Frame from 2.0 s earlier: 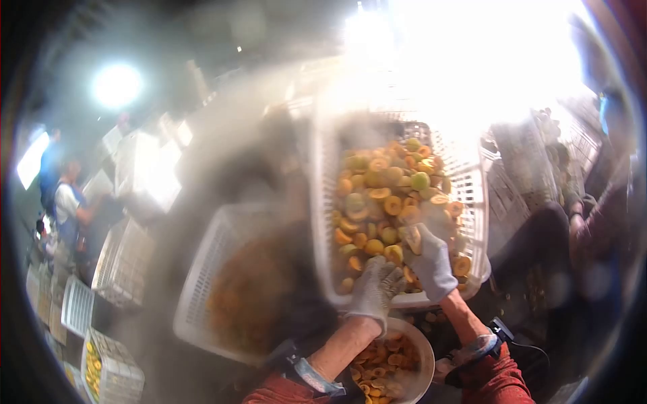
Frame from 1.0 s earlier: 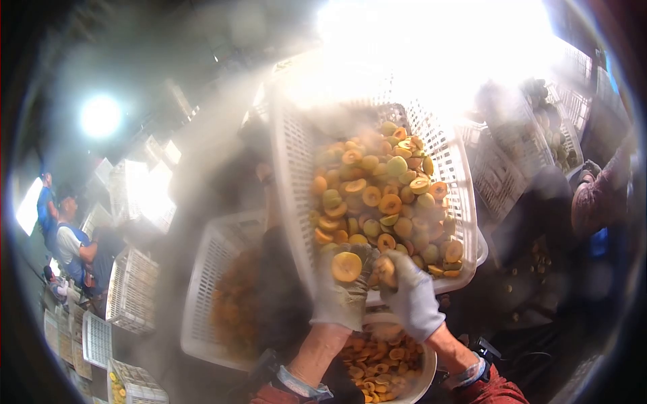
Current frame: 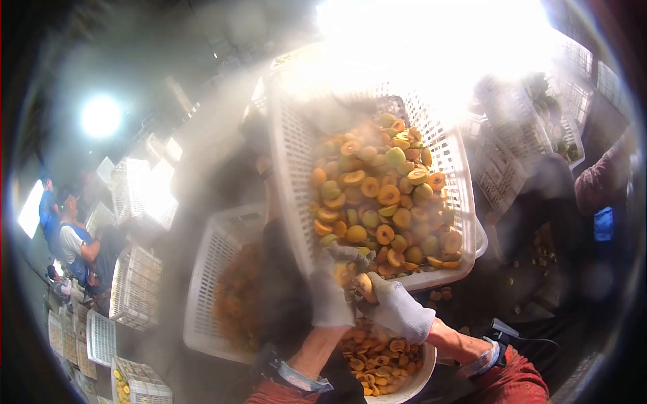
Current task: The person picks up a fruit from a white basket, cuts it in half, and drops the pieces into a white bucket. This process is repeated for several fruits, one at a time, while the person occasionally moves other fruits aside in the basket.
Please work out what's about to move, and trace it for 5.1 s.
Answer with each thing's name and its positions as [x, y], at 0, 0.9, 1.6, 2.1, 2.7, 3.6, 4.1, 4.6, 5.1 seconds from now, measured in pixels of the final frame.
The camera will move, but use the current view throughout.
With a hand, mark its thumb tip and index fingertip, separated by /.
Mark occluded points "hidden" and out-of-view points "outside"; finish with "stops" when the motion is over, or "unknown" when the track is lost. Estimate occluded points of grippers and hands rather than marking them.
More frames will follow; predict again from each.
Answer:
small wooden-handled pitting knife: [365, 286] [381, 319] [387, 251] [378, 275] [361, 289] [377, 301] [373, 316] [445, 367] hidden
yellow peach half: [344, 273] [370, 298] hidden hidden hidden hidden hidden hidden hidden
yellow peach half: hidden hidden hidden [360, 275] [336, 280] [361, 281] [298, 284] [244, 282] hidden
left hand: [332, 249]/[350, 253] [361, 266]/[380, 276] [320, 249]/[337, 244] [351, 258]/[367, 251] [318, 254]/[348, 255] [351, 247]/[382, 260] [346, 257]/[355, 290] [238, 273]/[253, 253] [238, 244]/[247, 229]
right hand: [361, 300]/[363, 286] [376, 344]/[366, 335] [388, 263]/[393, 258] [375, 285]/[377, 267] [367, 305]/[369, 286] [375, 322]/[371, 312] [374, 336]/[376, 323] [441, 340]/[434, 335] unknown

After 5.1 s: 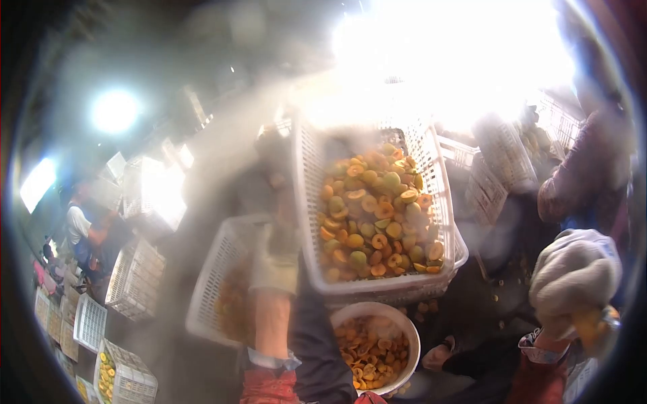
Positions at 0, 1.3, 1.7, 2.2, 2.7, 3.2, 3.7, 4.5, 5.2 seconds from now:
small wooden-handled pitting knife: [590, 328] [560, 209] hidden hidden hidden hidden [401, 240] [383, 256] [413, 241]
yellow-green peach half: hidden hidden hidden hidden hidden hidden [349, 231] [368, 240] [393, 249]
left hand: [262, 232]/[269, 223] [340, 247]/[335, 240] [346, 243]/[339, 236] [334, 240]/[330, 232] [357, 240]/[358, 229] [350, 236]/[363, 233] [337, 219]/[349, 214] [351, 218]/[369, 221] [387, 228]/[397, 231]
right hand: [559, 304]/[563, 291] [602, 190]/[601, 176] [592, 171]/[589, 159] [574, 151]/[569, 138] [382, 173]/[383, 170] [365, 200]/[369, 192] [388, 253]/[396, 230] [381, 264]/[383, 252] [399, 251]/[396, 248]

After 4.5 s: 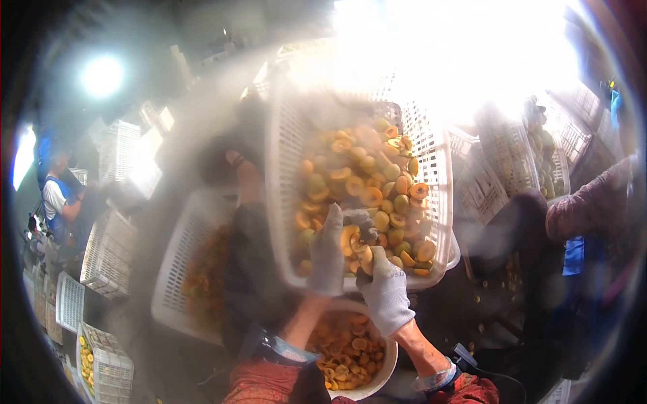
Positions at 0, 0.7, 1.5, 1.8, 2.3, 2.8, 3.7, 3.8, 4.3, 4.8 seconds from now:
small wooden-handled pitting knife: [367, 259] [406, 246] [378, 268] [379, 268] [374, 277] [378, 276] [376, 287] [377, 286] [380, 290] [379, 300]
yellow-green peach half: [351, 239] [381, 254] [359, 244] [369, 253] [368, 256] [369, 260] [370, 268] [372, 269] [372, 268] [366, 271]
left hand: [332, 211]/[354, 214] [376, 229]/[388, 231] [358, 239]/[344, 210] [367, 235]/[372, 228] [364, 234]/[370, 231] [375, 244]/[375, 234] [347, 215]/[373, 245] [350, 214]/[378, 245] [360, 220]/[380, 251] [358, 222]/[370, 242]
right hand: [364, 268]/[368, 254] [388, 257]/[384, 251] [374, 275]/[379, 265] [374, 276]/[377, 266] [368, 290]/[376, 273] [378, 286]/[382, 274] [364, 302]/[364, 296] [366, 303]/[365, 298] [367, 309]/[371, 300] [374, 315]/[370, 299]

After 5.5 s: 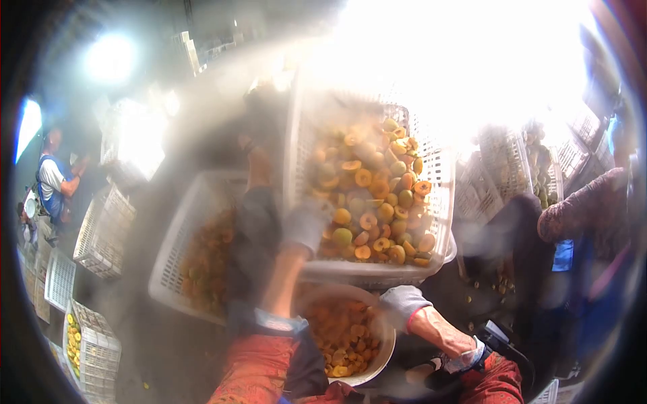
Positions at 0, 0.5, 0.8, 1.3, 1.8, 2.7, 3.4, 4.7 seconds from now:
small wooden-handled pitting knife: [398, 274] [405, 270] [496, 218] [373, 256] [379, 246] [382, 256] [362, 256] [367, 249]
yellow-green peach half: hidden hidden hidden [334, 207] [371, 228] [376, 244] [358, 241] [358, 234]
left hand: [325, 207]/[320, 208] [323, 220]/[314, 213] [328, 226]/[319, 211] [326, 195]/[334, 189] [358, 204]/[376, 210] [390, 232]/[391, 225] [353, 213]/[365, 226] [367, 224]/[352, 202]
right hand: [382, 316]/[387, 312] [414, 275]/[416, 273] [495, 229]/[495, 220] [372, 271]/[377, 256] [378, 262]/[385, 242] [372, 272]/[391, 250] [362, 266]/[364, 257] [365, 255]/[368, 246]

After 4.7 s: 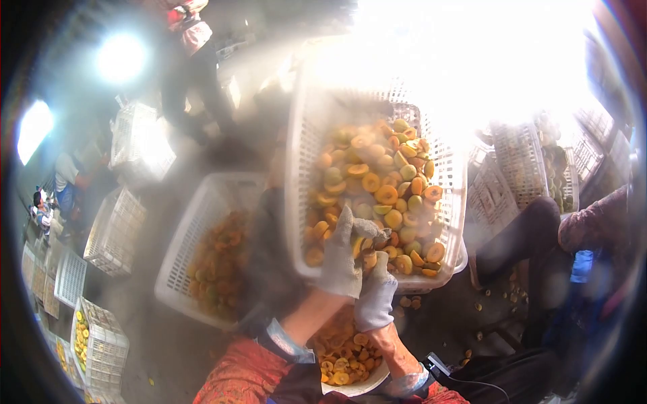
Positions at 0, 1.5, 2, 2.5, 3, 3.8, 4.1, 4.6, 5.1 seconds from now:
small wooden-handled pitting knife: [370, 261] [367, 265] [362, 270] [363, 269] [362, 263] [359, 273] [374, 274] [353, 285] [368, 275]
yellow-green peach half: [361, 245] [352, 249] [353, 258] [354, 250] [343, 245] [355, 251] [362, 252] [348, 266] [351, 265]
left hand: [370, 235]/[356, 210] [364, 246]/[362, 218] [355, 228]/[365, 240] [347, 223]/[364, 233] [323, 213]/[350, 226] [348, 221]/[364, 241] [363, 225]/[377, 240] [342, 226]/[353, 244] [362, 245]/[366, 241]
right hand: [368, 267]/[372, 257] [357, 277]/[356, 275] [369, 293]/[371, 267] [353, 282]/[353, 276] [360, 280]/[368, 264] [349, 288]/[351, 290] [360, 290]/[361, 284] [349, 295]/[352, 278] [369, 291]/[378, 262]

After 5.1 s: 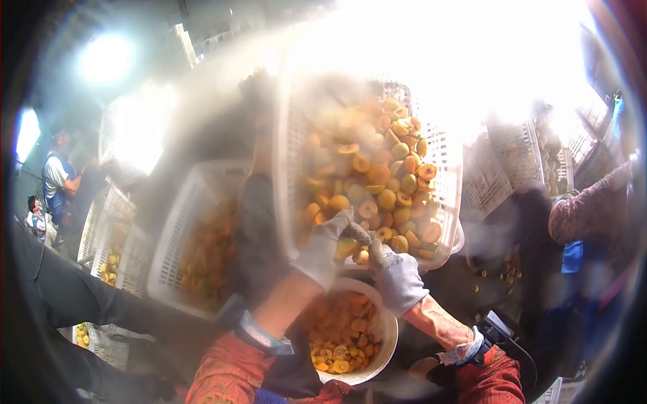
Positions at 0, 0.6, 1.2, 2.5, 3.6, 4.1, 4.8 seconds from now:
small wooden-handled pitting knife: [363, 258] [354, 262] [348, 276] [413, 230] [364, 253] [358, 256] [376, 265]
yellow-green peach half: [346, 247] [343, 240] [346, 261] hidden hidden hidden hidden
yellow peach half: hidden hidden hidden hidden [341, 237] [349, 242] [360, 237]
left hand: [356, 226]/[361, 222] [337, 201]/[350, 222] [348, 218]/[354, 250] [373, 226]/[375, 209] [325, 210]/[349, 214] [334, 215]/[356, 222] [362, 240]/[372, 240]
right hand: [365, 274]/[373, 243] [343, 284]/[342, 279] [346, 288]/[350, 284] [399, 245]/[403, 237] [361, 267]/[371, 249] [346, 268]/[363, 256] [362, 276]/[363, 276]

